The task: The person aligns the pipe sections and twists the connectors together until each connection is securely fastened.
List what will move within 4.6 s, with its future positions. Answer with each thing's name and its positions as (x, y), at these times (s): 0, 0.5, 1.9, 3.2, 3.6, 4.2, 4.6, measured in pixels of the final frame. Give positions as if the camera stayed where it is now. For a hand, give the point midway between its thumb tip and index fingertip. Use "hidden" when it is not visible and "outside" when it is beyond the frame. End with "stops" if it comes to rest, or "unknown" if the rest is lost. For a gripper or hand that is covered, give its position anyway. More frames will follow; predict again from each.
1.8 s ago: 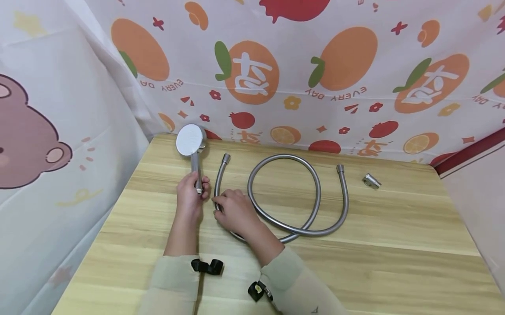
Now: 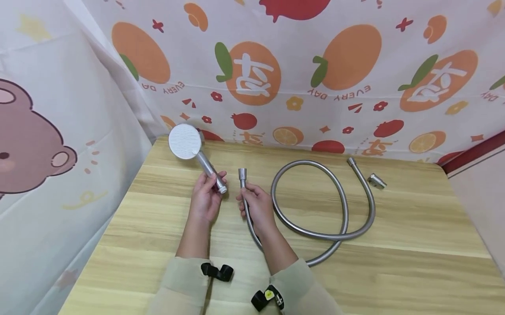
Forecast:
handheld shower head with white face: (199, 156) (197, 153) (211, 150) (217, 150) stops
left hand: (201, 170) (201, 168) (211, 169) (216, 173) stops
right hand: (226, 189) (222, 195) (218, 201) stops

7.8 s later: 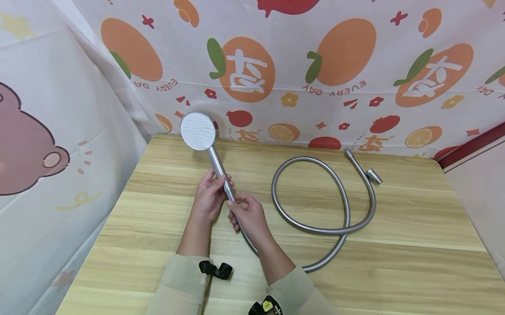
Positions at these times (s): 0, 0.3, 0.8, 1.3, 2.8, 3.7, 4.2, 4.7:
handheld shower head with white face: (211, 149) (211, 149) (210, 149) (211, 148) (193, 158) (191, 160) (195, 158) (196, 158)
flexible metal shower hose: (303, 158) (303, 159) (303, 158) (303, 158) (302, 153) (301, 154) (290, 154) (283, 159)
left hand: (211, 169) (211, 170) (211, 171) (211, 171) (183, 168) (189, 178) (190, 180) (198, 169)
right hand: (215, 200) (214, 202) (215, 201) (214, 202) (227, 211) (346, 189) (344, 195) (335, 190)

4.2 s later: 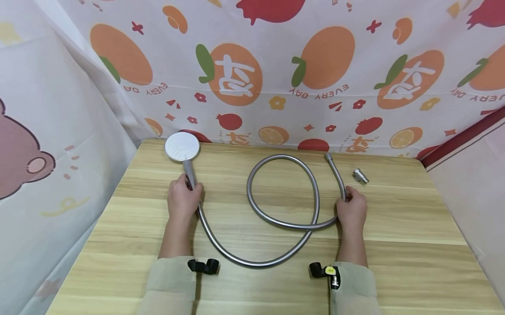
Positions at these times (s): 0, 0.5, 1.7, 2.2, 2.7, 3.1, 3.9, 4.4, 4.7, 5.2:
flexible metal shower hose: (280, 156) (273, 161) (284, 159) (295, 157) (294, 157) (294, 155) (295, 156) (291, 158) stops
small chrome connector: (361, 176) (361, 176) (361, 176) (361, 176) (361, 176) (362, 175) (320, 177) (276, 188) (276, 185) (271, 181)
left hand: (181, 183) (189, 172) (264, 197) (305, 183) (343, 173) (349, 179) (315, 180) (270, 187) (267, 185) (262, 181)
right hand: (333, 194) (324, 190) (356, 187) (361, 190) (360, 191) (360, 190) (364, 183) (339, 175) (327, 177) (305, 179)

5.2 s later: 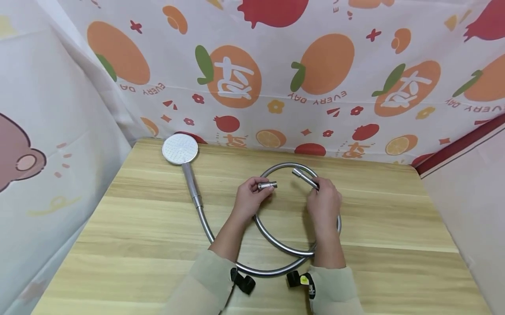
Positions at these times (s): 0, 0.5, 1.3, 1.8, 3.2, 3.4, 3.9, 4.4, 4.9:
right hand: (302, 184) (285, 183) (272, 188) stops

